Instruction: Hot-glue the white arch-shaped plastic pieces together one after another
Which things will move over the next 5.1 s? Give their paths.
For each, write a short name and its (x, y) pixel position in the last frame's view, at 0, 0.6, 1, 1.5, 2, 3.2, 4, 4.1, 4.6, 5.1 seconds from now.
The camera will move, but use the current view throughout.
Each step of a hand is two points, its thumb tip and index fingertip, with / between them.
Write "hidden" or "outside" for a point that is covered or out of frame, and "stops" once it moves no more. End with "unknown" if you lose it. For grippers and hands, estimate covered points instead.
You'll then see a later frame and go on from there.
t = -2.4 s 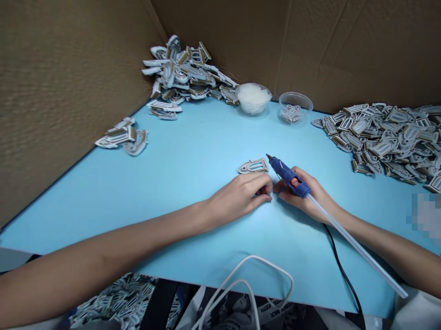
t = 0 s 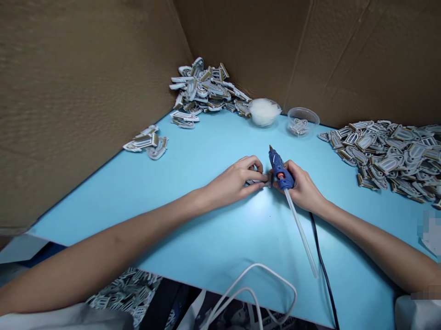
blue hot glue gun: (280, 170) (306, 157) (312, 170) (301, 183) (296, 186) (296, 185) (296, 184) (296, 185) (319, 171) (305, 185)
white arch-shaped plastic piece: (265, 179) (264, 182) (272, 182) (269, 187) (268, 190) (268, 190) (268, 190) (268, 190) (265, 186) (269, 196)
left hand: (264, 183)/(269, 185) (261, 188)/(270, 184) (266, 189)/(273, 190) (265, 191)/(275, 168) (265, 193)/(275, 171) (265, 194)/(275, 172) (266, 194)/(275, 172) (266, 194)/(275, 172) (269, 197)/(272, 174) (262, 196)/(268, 186)
right hand: (276, 186)/(283, 179) (299, 162)/(295, 173) (309, 176)/(302, 185) (298, 187)/(300, 198) (290, 189)/(299, 202) (289, 189)/(303, 203) (290, 189)/(306, 202) (290, 189)/(306, 202) (316, 177)/(308, 188) (300, 191)/(302, 202)

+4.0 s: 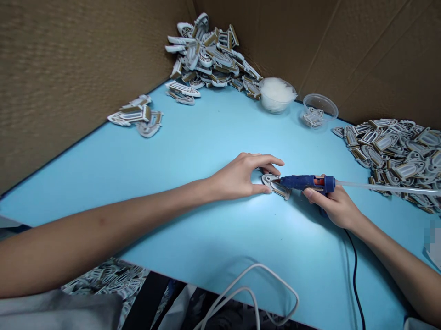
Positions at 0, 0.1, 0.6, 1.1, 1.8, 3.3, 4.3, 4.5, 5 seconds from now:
blue hot glue gun: (307, 183) (308, 184) (339, 172) (318, 186) (306, 190) (306, 189) (344, 180) (340, 180) (314, 176)
left hand: (273, 190)/(285, 167) (273, 191)/(285, 167) (277, 194)/(281, 168) (268, 193)/(275, 182) (273, 193)/(274, 180) (272, 194)/(274, 181) (278, 199)/(282, 180) (267, 189)/(283, 174) (262, 187)/(271, 179)
right hand: (301, 189)/(316, 204) (301, 189)/(316, 204) (337, 180)/(320, 189) (313, 192)/(311, 203) (298, 196)/(311, 208) (299, 195)/(314, 209) (333, 190)/(318, 188) (328, 188)/(314, 189) (309, 186)/(316, 182)

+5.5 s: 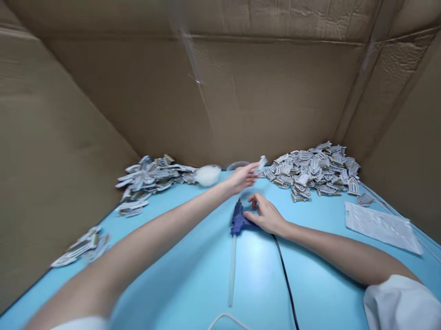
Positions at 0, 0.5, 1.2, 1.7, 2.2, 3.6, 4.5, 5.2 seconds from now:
blue hot glue gun: (238, 218) (239, 220) (239, 220) (239, 220) (239, 220) (239, 220) (241, 206) (239, 227)
white arch-shaped plastic piece: (133, 205) (133, 205) (163, 211) (186, 214) (195, 243) (203, 241) (212, 240) (215, 242)
right hand: (245, 214)/(249, 205) (246, 211)/(248, 207) (212, 173)/(211, 176) (208, 170)/(208, 173) (209, 213)/(212, 216) (210, 237)/(204, 241) (238, 217)/(246, 223) (233, 234)/(248, 242)

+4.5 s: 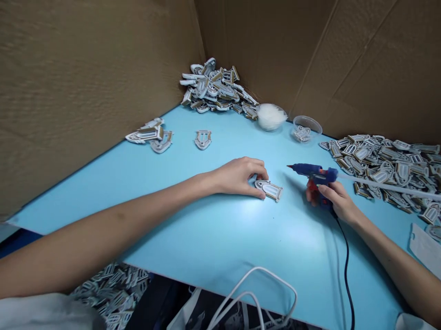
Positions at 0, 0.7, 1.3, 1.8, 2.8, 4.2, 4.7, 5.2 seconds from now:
blue hot glue gun: (315, 173) (299, 191) (299, 191) (299, 190) (298, 190) (303, 194) (298, 196) (299, 196)
white arch-shaped plastic piece: (269, 190) (270, 191) (270, 192) (270, 192) (270, 192) (275, 199) stops
right hand: (311, 184)/(307, 192) (295, 196)/(299, 209) (294, 195)/(304, 209) (294, 195)/(305, 209) (294, 195)/(306, 209) (300, 199)/(300, 211) (294, 202)/(299, 213) (294, 201)/(305, 214)

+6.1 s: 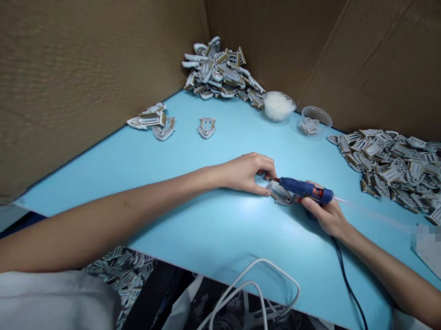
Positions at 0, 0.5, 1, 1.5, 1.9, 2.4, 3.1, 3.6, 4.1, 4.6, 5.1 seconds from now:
blue hot glue gun: (305, 190) (309, 183) (310, 186) (310, 186) (310, 186) (310, 186) (310, 186) (310, 186) (310, 186) (314, 185) (318, 184)
white arch-shaped plastic piece: (280, 192) (280, 170) hidden hidden hidden hidden hidden hidden hidden hidden hidden
white arch-shaped plastic piece: (207, 127) (207, 127) (207, 127) (228, 138) (245, 147) (265, 171) (266, 174) (267, 177) (267, 177) (266, 178) (271, 180)
left hand: (270, 193)/(272, 185) (278, 174)/(268, 165) (431, 122)/(407, 131) (226, 126)/(224, 121) (233, 150)/(255, 142) (252, 170)/(273, 165) (261, 177)/(276, 155) (263, 179)/(276, 157) (262, 179)/(275, 159) (262, 179)/(276, 158) (265, 182)/(271, 172)
right hand: (302, 196)/(305, 204) (309, 201)/(315, 183) (359, 176)/(351, 173) (333, 173)/(329, 171) (293, 115)/(282, 112) (288, 105)/(281, 109) (294, 136)/(291, 136) (270, 171)/(266, 172) (268, 172)/(266, 175) (277, 176)/(273, 166) (315, 198)/(323, 190)

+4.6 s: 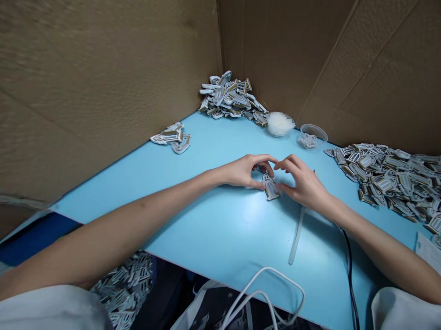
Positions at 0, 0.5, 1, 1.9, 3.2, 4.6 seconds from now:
blue hot glue gun: (314, 194) (318, 193) (317, 196) (306, 199) (306, 199) (331, 191)
white arch-shaped plastic piece: (270, 187) (279, 188) (280, 195) (277, 197) (277, 197) (265, 204)
left hand: (266, 187)/(279, 168) (270, 190)/(274, 181) (275, 205)/(277, 192) (274, 208)/(279, 196) (275, 208)/(279, 197) (264, 208)/(276, 188)
right hand: (280, 184)/(276, 176) (316, 206)/(322, 199) (313, 204)/(309, 213) (301, 205)/(311, 220) (301, 205)/(311, 218) (327, 199)/(316, 204)

